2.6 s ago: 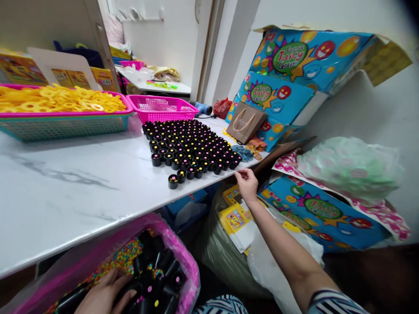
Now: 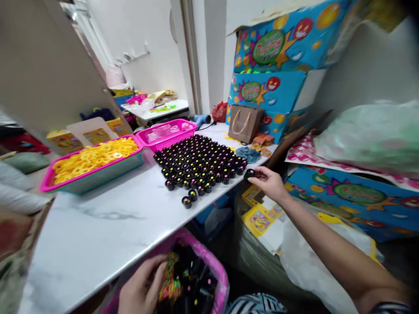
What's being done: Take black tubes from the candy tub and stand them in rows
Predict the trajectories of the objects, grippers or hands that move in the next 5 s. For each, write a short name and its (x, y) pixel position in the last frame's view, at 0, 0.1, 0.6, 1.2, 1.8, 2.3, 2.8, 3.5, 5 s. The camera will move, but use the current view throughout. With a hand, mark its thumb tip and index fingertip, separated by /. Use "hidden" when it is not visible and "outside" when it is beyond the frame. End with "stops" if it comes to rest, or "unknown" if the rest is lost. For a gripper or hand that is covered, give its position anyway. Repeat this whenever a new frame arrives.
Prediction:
pink candy tub with plastic liner: (183, 279) (183, 279) (183, 279) (183, 279) (183, 279) (183, 279) outside outside outside
black candy tube: (249, 174) (235, 187) (220, 183) (216, 184) (216, 184) (216, 184) hidden hidden hidden
black tube with yellow dot: (187, 201) (187, 201) (185, 200) (184, 198) (184, 193) (184, 192) hidden hidden hidden
right hand: (246, 180)/(247, 173) (235, 190)/(236, 182) (222, 189)/(226, 193) (215, 210)/(216, 212) (195, 205)/(193, 199) (193, 214)/(189, 202) (226, 283)/(214, 268) (185, 285)/(178, 287) (179, 282)/(162, 282)

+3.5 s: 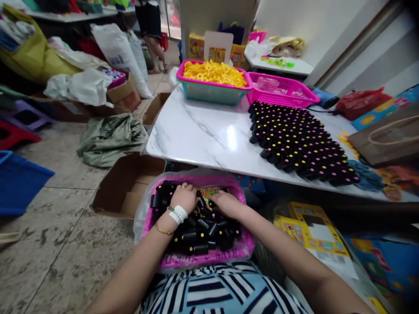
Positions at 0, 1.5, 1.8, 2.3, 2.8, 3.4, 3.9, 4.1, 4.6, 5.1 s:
black tube with yellow dot: hidden (227, 192) (251, 146) (255, 142) hidden hidden hidden hidden hidden hidden
black tube with yellow dot: hidden hidden hidden hidden (198, 187) (199, 191) (205, 193) (208, 194) (215, 194) (204, 198)
left hand: (198, 197)/(195, 194) (195, 197)/(196, 191) (195, 197)/(196, 191) (193, 196)/(196, 190) (198, 191)/(200, 184) (200, 197)/(198, 193) (200, 206)/(201, 203) (197, 211)/(199, 208) (198, 215)/(201, 209) (197, 218)/(199, 213)
right hand: (216, 204)/(210, 201) (235, 199)/(226, 188) (250, 150)/(253, 145) (226, 146)/(231, 129) (226, 158)/(223, 150) (203, 196)/(196, 186) unknown

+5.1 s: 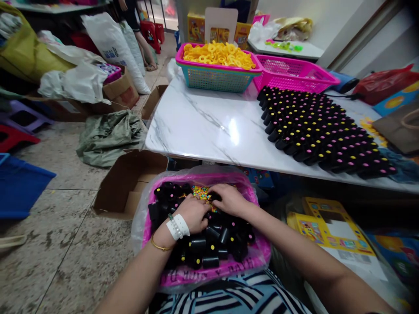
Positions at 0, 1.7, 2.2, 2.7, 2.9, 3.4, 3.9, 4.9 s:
black tube with yellow dot: (212, 197) hidden (256, 94) stops
black tube with pink dot: hidden hidden (205, 190) (214, 188) (215, 197) (207, 208) (211, 205) (224, 201)
right hand: (214, 202)/(209, 196) (248, 92)/(252, 88) (233, 164)/(226, 155) (217, 196)/(214, 184) (220, 199)/(213, 191) (211, 213)/(203, 202) (212, 211)/(207, 202) (228, 207)/(219, 196)

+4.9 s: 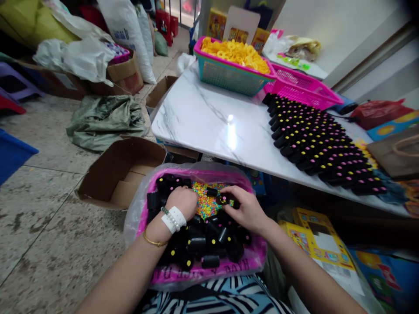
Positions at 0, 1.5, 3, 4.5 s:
black candy tube: hidden hidden (215, 194) (225, 172)
right hand: (228, 206)/(220, 194) (232, 213)/(226, 207) (217, 197)/(210, 189) (239, 141)/(235, 143)

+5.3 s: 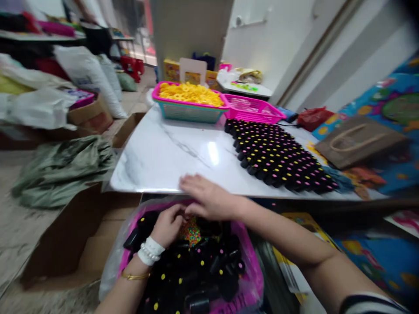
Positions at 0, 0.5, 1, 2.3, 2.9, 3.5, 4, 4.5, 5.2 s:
left hand: (179, 217)/(187, 214) (194, 218)/(199, 225) (210, 206)/(217, 209) (191, 216)/(196, 220) (191, 215)/(197, 219) (193, 216)/(199, 219) (187, 220)/(195, 222) (188, 223)/(195, 221) (195, 220)/(198, 217)
right hand: (189, 209)/(181, 189) (271, 230)/(263, 224) (231, 184)/(231, 169) (196, 188)/(198, 170) (222, 175)/(231, 164) (218, 172)/(220, 162) (194, 141)/(193, 136) (201, 125)/(204, 126) (209, 122)/(214, 124)

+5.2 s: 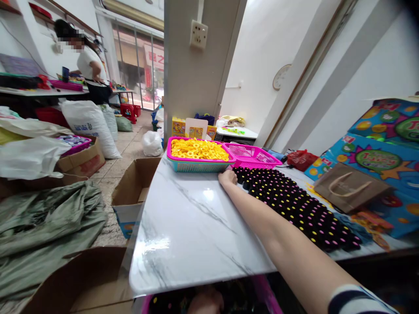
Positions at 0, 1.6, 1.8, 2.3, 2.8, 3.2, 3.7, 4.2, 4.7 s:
pink candy tub with plastic liner: (219, 298) outside outside outside stops
black tube with yellow dot: hidden hidden hidden hidden hidden hidden hidden (258, 302) (287, 305)
left hand: (227, 313)/(228, 304) outside outside outside outside/(181, 307) outside outside outside/(230, 302) outside/(238, 312)
right hand: (222, 173)/(226, 174) outside/(277, 305) outside outside/(245, 308) outside/(209, 312) (234, 296)/(219, 287) (249, 294)/(235, 285) (263, 311)/(252, 293) (298, 310)/(277, 291)

